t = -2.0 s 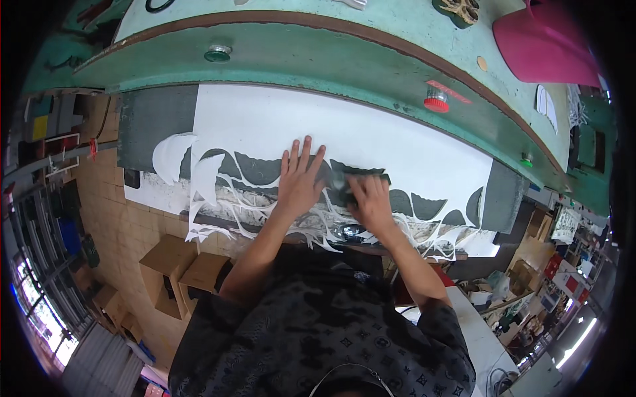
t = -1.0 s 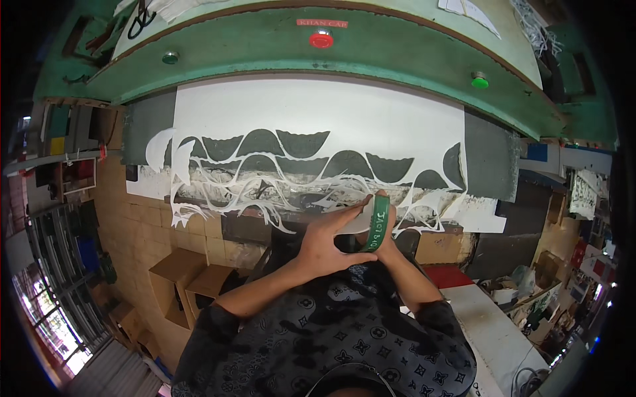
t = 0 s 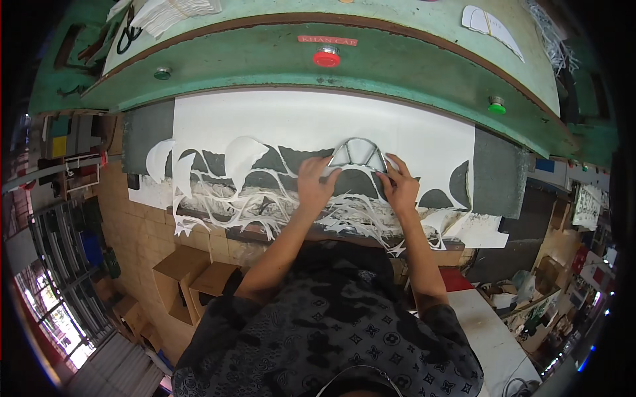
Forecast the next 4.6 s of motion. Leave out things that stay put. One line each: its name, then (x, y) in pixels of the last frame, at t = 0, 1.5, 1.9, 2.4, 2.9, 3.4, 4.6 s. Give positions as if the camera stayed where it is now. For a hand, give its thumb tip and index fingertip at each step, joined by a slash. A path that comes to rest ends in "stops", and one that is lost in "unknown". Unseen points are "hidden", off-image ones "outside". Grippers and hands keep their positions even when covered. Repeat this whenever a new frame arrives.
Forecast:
green metal cutting die: (357, 156) hidden hidden hidden (371, 136) (356, 181) (351, 286)
large white sheet with cutouts: (323, 154) (320, 150) (339, 131) (337, 134) (329, 153) stops
grey sliding cutting board: (323, 161) (325, 146) (345, 131) (346, 129) (330, 161) (334, 169) (334, 169)
left hand: (339, 170)/(330, 157) (340, 228)/(337, 217) (348, 200)/(345, 188) (341, 195)/(334, 182) (330, 190)/(326, 183) (325, 192)/(324, 181) (326, 273)/(338, 265)
right hand: (379, 175)/(384, 161) (469, 152)/(467, 167) (397, 210)/(412, 193) (397, 199)/(407, 187) (401, 222)/(411, 214) (365, 198)/(363, 168) (336, 271)/(337, 257)

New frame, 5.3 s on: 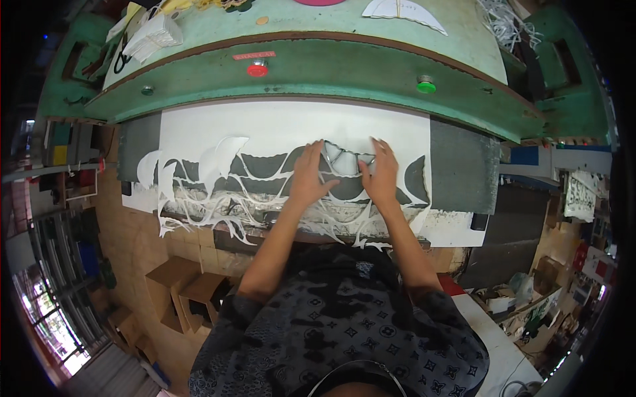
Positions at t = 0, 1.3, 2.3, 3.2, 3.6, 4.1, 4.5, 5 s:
green metal cutting die: (346, 161) (350, 157) hidden hidden hidden (345, 150) (350, 178) (338, 213)
grey sliding cutting board: (298, 164) (298, 164) (291, 152) (295, 140) (292, 146) (321, 158) stops
left hand: (337, 179)/(323, 143) (334, 200)/(322, 180) (324, 227)/(318, 216) (338, 214)/(325, 205) (334, 218)/(321, 218) (316, 155)/(315, 134) (328, 185)/(329, 158) (340, 245)/(336, 202)
right hand: (358, 163)/(367, 147) (362, 179)/(380, 161) (398, 167)/(406, 169) (367, 213)/(371, 203) (359, 231)/(367, 218) (349, 169)/(346, 139) (338, 196)/(354, 175) (317, 225)/(343, 199)

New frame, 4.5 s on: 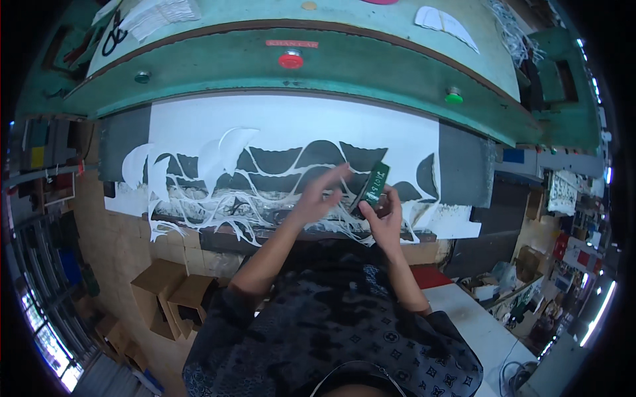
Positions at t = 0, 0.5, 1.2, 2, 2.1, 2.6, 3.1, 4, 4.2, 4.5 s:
green metal cutting die: (372, 189) (364, 226) (382, 196) (400, 156) (397, 157) (396, 158) (396, 162) (400, 167) (401, 165) (401, 160)
white crescent cut piece: hidden (342, 232) (241, 141) (274, 155) stops
left hand: (346, 194)/(344, 164) (365, 258)/(358, 213) (261, 137)/(248, 134) (383, 172)/(379, 153) (380, 170)/(375, 154) (372, 173)/(374, 159) (376, 170)/(376, 156) (387, 166)/(376, 148) (390, 195)/(390, 165) (385, 180)/(382, 163)
right hand: (358, 206)/(372, 184) (340, 237)/(365, 210) (381, 201)/(392, 184) (408, 170)/(415, 158) (407, 171)/(413, 158) (413, 174)/(414, 160) (409, 187)/(413, 172) (403, 201)/(410, 181) (404, 182)/(411, 163) (394, 182)/(405, 174)

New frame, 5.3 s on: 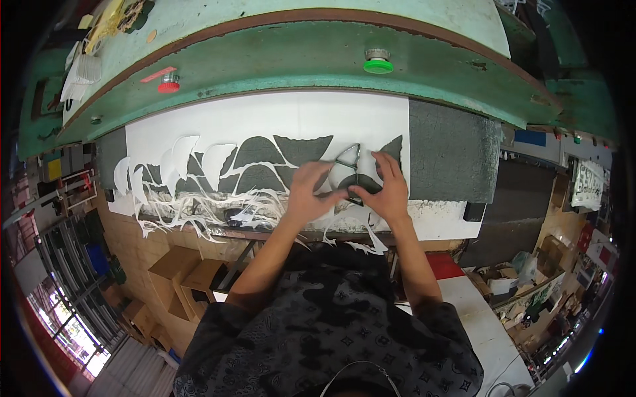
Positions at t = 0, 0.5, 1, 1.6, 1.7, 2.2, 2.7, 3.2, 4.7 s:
green metal cutting die: (354, 171) (355, 147) (353, 140) (352, 153) stops
left hand: (343, 193)/(329, 161) (347, 175)/(337, 134) (335, 163)/(326, 150) (333, 166)/(326, 149) (331, 166)/(325, 150) (328, 166)/(324, 149) (325, 165)/(323, 151) stops
right hand: (352, 189)/(371, 156) (365, 161)/(376, 132) (381, 153)/(384, 141) (371, 178)/(380, 171) (372, 178)/(380, 169) (371, 179)/(379, 167) (371, 179)/(381, 168) (369, 181)/(381, 169) (375, 181)/(382, 173)

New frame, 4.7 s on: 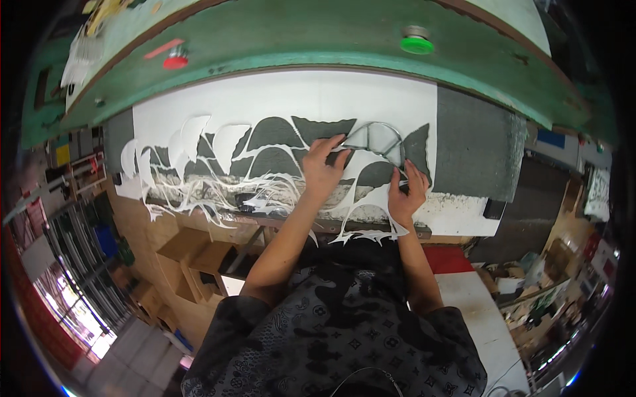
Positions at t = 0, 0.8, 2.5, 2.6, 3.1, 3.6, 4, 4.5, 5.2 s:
green metal cutting die: (375, 141) (373, 143) hidden hidden (375, 138) (413, 177) (406, 211) (361, 207) (363, 162)
grey sliding cutting board: (308, 134) (308, 134) (308, 134) (314, 121) (302, 118) stops
white crescent cut piece: hidden hidden hidden hidden hidden hidden (399, 197) (338, 200) (190, 250)
left hand: (348, 152)/(340, 134) (349, 152)/(344, 134) (345, 231)/(336, 212) (347, 228)/(335, 210) (351, 197)/(332, 173) (358, 182)/(332, 143) (393, 212)/(389, 182) (336, 205)/(333, 199) (179, 253)/(166, 244)
right hand: (397, 170)/(406, 161) (400, 171)/(410, 163) (377, 222)/(387, 215) (378, 217)/(389, 211) (385, 182)/(401, 161) (399, 183)/(420, 167) (415, 201)/(397, 205) (356, 202)/(349, 203) (343, 175)/(359, 162)

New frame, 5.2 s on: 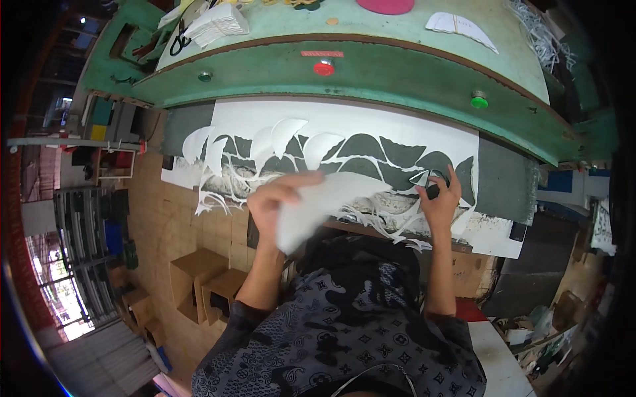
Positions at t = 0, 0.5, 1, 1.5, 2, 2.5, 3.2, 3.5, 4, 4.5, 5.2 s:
white crescent cut piece: (261, 145) (261, 145) (261, 145) (261, 145) (261, 145) (278, 140) (274, 143) (286, 146) (288, 149) hidden hidden
white crescent cut piece: (319, 147) (319, 147) (324, 144) (338, 159) hidden hidden hidden hidden hidden hidden hidden
white crescent cut piece: (323, 201) (321, 186) (361, 196) (358, 196) (333, 210) (323, 217) (329, 209) (332, 205) (330, 195) (336, 201) (299, 208)
left hand: (308, 202)/(294, 193) (274, 186)/(274, 163) (325, 158)/(317, 133) (337, 162)/(338, 145) (310, 143)/(302, 128) (283, 147)/(272, 129) (273, 148)/(264, 137) (295, 157)/(283, 138) (293, 162)/(285, 142) (291, 160)/(285, 150) (230, 147)/(211, 140)
right hand: (416, 190)/(429, 180) (303, 182)/(326, 158) (392, 199)/(384, 172) (381, 187)/(374, 174) (337, 197)/(342, 184) (328, 208)/(329, 198) (336, 194)/(335, 183) (343, 189)/(339, 181) (372, 191)/(338, 166) (336, 183)/(347, 170) (294, 208)/(299, 189)

